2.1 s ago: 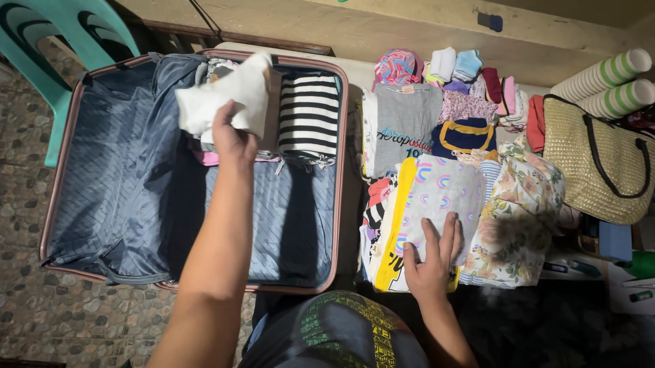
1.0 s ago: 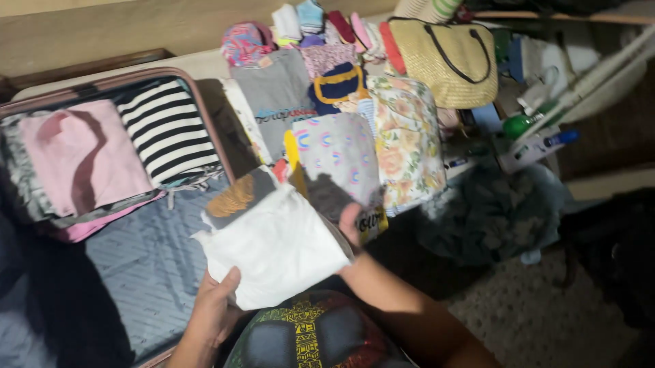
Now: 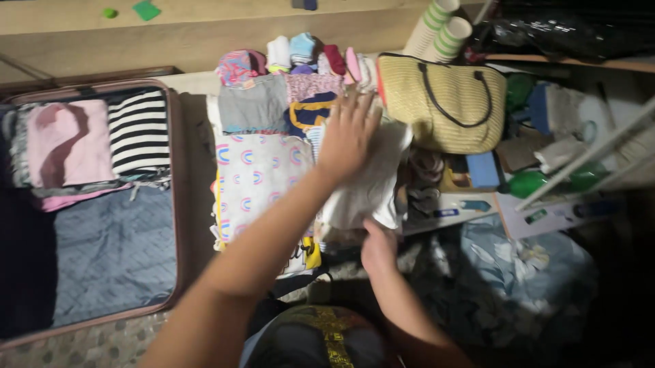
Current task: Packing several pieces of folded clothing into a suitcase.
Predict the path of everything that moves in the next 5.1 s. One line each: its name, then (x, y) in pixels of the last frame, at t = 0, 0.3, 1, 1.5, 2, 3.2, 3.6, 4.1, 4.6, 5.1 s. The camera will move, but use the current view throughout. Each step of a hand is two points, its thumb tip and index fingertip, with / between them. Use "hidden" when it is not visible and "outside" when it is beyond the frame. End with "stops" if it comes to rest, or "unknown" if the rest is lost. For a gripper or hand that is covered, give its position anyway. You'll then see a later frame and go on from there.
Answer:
white folded garment: (370, 179) (367, 181) (321, 175) (321, 175) (321, 175) (321, 175) (321, 175) (321, 175) hidden hidden
pink New York City shirt: (70, 143) (70, 143) (70, 143) (70, 143) (48, 145) (56, 222) (130, 258) (153, 268) (336, 147) (311, 149)
left hand: (374, 135)/(376, 103) (356, 187)/(346, 155) (92, 223)/(84, 218) (34, 181)/(8, 195) (28, 178)/(23, 178) outside (45, 256)/(91, 257) (81, 276)/(104, 233) (264, 174)/(242, 138) (290, 229)/(282, 187)
right hand: (369, 219)/(374, 210) (375, 218)/(408, 192) (297, 212)/(306, 182) (297, 230)/(307, 214) (215, 241)/(218, 219) (67, 231)/(72, 211) (96, 236)/(93, 226) (211, 236)/(201, 216) (335, 156)/(363, 119) (313, 185)/(319, 159)

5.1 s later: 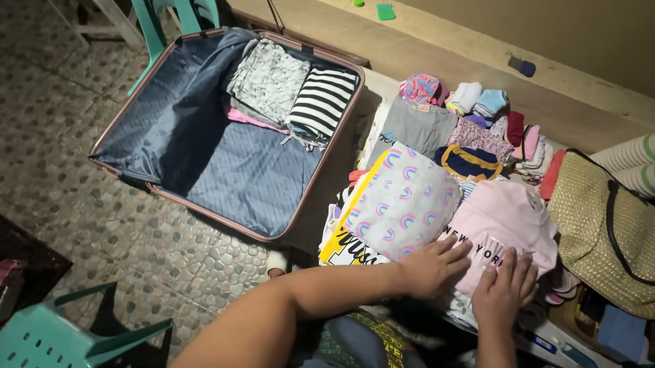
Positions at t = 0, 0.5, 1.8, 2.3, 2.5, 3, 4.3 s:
pink New York City shirt: (501, 233) (489, 249) stops
black and white striped top: (322, 102) (322, 102) (301, 87) (322, 191) (347, 217) (536, 252) (515, 259)
left hand: (446, 289)/(469, 253) (295, 129)/(291, 127) (284, 93)/(295, 78) (288, 197)/(313, 170) (330, 211)/(341, 171) (494, 255)/(507, 207) (256, 95)/(244, 100)
right hand: (487, 267)/(509, 250) (394, 243)/(393, 228) (350, 201)/(365, 187) (333, 195)/(338, 184) (362, 217)/(378, 204) (534, 244)/(600, 247) (451, 282)/(465, 273)

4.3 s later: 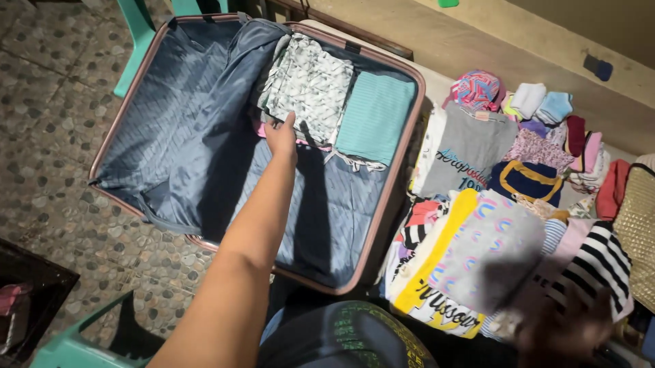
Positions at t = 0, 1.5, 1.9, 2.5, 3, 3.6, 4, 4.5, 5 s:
teal ribbed garment: (376, 117) (385, 107) (379, 101) (413, 254) (496, 332) (532, 271) (515, 258) stops
small teal ribbed garment: hidden hidden hidden (372, 118) (372, 118) (372, 118) (372, 118) (372, 118) (383, 105)
left hand: (293, 115)/(276, 118) (371, 122)/(361, 109) (362, 106)/(363, 84) (390, 257)/(410, 231) (475, 318)/(477, 290) (510, 289)/(527, 254) (493, 286)/(506, 251) (374, 138)/(357, 121) (383, 116)/(369, 106)
right hand: (529, 314)/(546, 305) (416, 257)/(424, 242) (420, 247)/(430, 232) (462, 259)/(416, 233) (542, 348)/(532, 314) (549, 295)/(616, 284) (501, 283)/(533, 259) (516, 302)/(552, 283) (501, 296)/(527, 280)

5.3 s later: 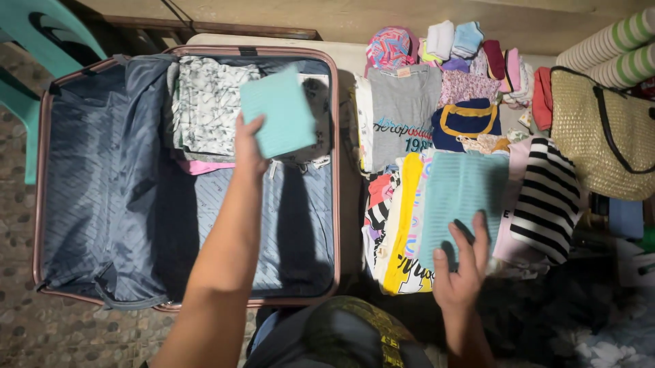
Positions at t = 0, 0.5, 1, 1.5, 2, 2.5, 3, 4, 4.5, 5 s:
small teal ribbed garment: (278, 112) (273, 211) (392, 248) (590, 198) (558, 198) (559, 214) stops
white garment with black cartoon print: (318, 118) (318, 118) (318, 118) (318, 118) (318, 118) (318, 118) (296, 123) (285, 136) (336, 225) (416, 267)
left hand: (261, 117)/(254, 103) (252, 213)/(275, 194) (399, 279)/(374, 227) (572, 250)/(574, 201) (524, 263)/(525, 231) (287, 181)/(284, 179) (287, 141)/(281, 143) (298, 165)/(298, 144) (335, 272)/(335, 256) (398, 326)/(385, 273)
right hand: (439, 248)/(453, 227) (369, 245)/(365, 212) (412, 264)/(406, 244) (592, 226)/(636, 205) (519, 217)/(541, 187) (518, 232)/(546, 209) (499, 264)/(508, 250) (377, 193)/(354, 189) (387, 219)/(353, 197) (448, 260)/(403, 234)

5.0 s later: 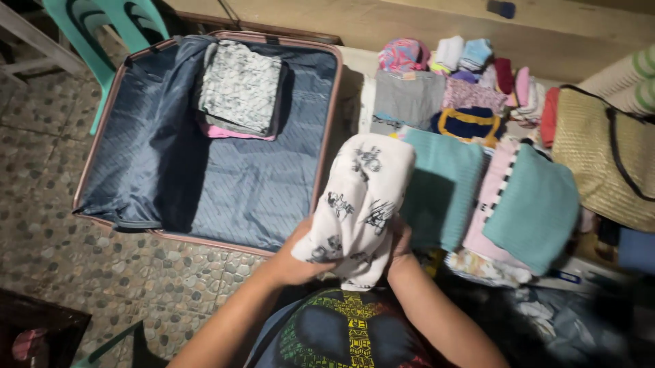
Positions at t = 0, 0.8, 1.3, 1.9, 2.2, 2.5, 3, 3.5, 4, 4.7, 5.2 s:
white garment with black cartoon print: (358, 210) (389, 246) (395, 252) (564, 225) (559, 227) (548, 211) (540, 215) stops
gray patterned garment and black top bundle: (239, 87) (239, 87) (239, 87) (239, 87) (239, 87) (239, 87) (239, 87) (245, 82) (242, 64) (266, 168) (282, 169)
left hand: (335, 264)/(333, 216) (348, 247)/(378, 224) (369, 266)/(381, 235) (549, 225)/(521, 163) (555, 235)/(559, 195) (518, 237)/(525, 201) (303, 166)/(301, 153) (282, 113)/(266, 99) (221, 80)/(222, 74) (228, 133)/(256, 116) (237, 156)/(258, 152)
right hand: (396, 219)/(365, 196) (445, 227)/(438, 199) (478, 256)/(449, 233) (577, 239)/(620, 220) (564, 232)/(637, 225) (519, 222)/(548, 195) (508, 221)/(555, 192) (524, 276)/(554, 262) (423, 203)/(436, 181) (314, 176)/(281, 166) (306, 171)/(312, 148)

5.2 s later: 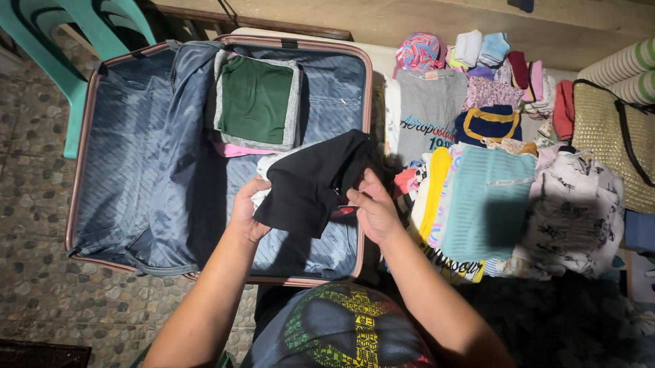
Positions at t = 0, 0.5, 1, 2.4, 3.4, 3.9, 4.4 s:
gray patterned garment and black top bundle: (309, 186) (315, 193) (380, 216) (468, 192) (480, 194) (491, 196) (491, 196)
left hand: (267, 180)/(286, 172) (277, 185)/(293, 171) (360, 237)/(357, 181) (451, 168)/(447, 167) (355, 188)/(353, 189) (324, 185)/(320, 187) (239, 134)/(207, 124)
right hand: (350, 194)/(350, 166) (345, 197)/(349, 173) (401, 237)/(428, 194) (562, 211)/(578, 191) (537, 228)/(550, 209) (470, 205)/(495, 173) (466, 209)/(498, 179)

